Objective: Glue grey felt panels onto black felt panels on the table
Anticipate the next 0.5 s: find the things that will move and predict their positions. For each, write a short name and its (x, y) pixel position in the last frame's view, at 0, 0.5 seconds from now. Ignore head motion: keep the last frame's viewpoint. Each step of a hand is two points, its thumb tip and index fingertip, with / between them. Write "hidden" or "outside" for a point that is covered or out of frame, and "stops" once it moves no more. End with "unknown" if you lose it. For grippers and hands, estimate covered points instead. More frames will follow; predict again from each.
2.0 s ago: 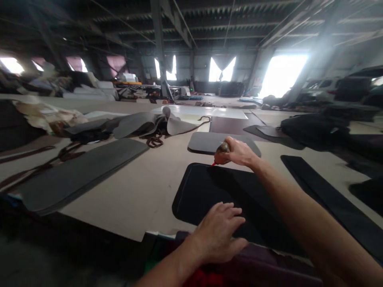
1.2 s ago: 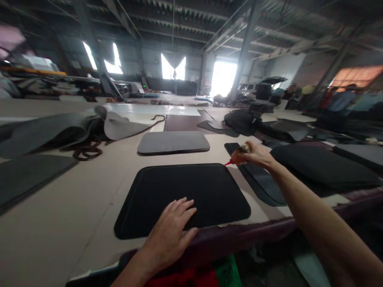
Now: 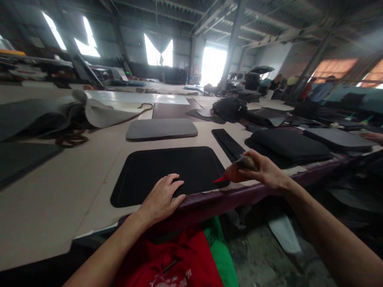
glue bottle with red nozzle: (238, 169) (180, 166)
left hand: (183, 194)/(183, 182) (107, 183)/(116, 178)
right hand: (239, 172)/(241, 162) (182, 169)/(183, 159)

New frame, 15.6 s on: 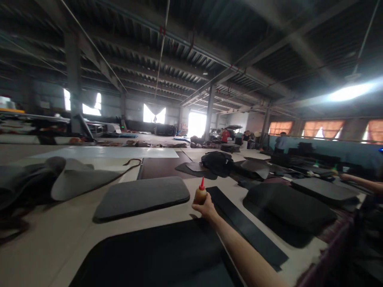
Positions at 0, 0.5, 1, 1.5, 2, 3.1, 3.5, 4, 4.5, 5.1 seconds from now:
glue bottle with red nozzle: hidden hidden (175, 249) outside outside outside outside outside outside outside

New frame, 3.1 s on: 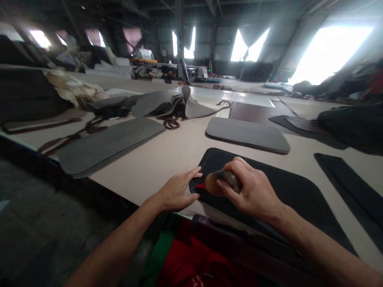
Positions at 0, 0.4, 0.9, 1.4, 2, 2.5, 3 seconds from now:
glue bottle with red nozzle: (219, 183) (216, 182) (219, 180) (219, 179) (216, 177) (239, 180) (285, 197)
right hand: (221, 181)/(225, 177) (218, 180)/(222, 177) (221, 177)/(224, 174) (221, 176)/(225, 172) (217, 174)/(220, 169) (240, 177)/(244, 173) (288, 192)/(292, 188)

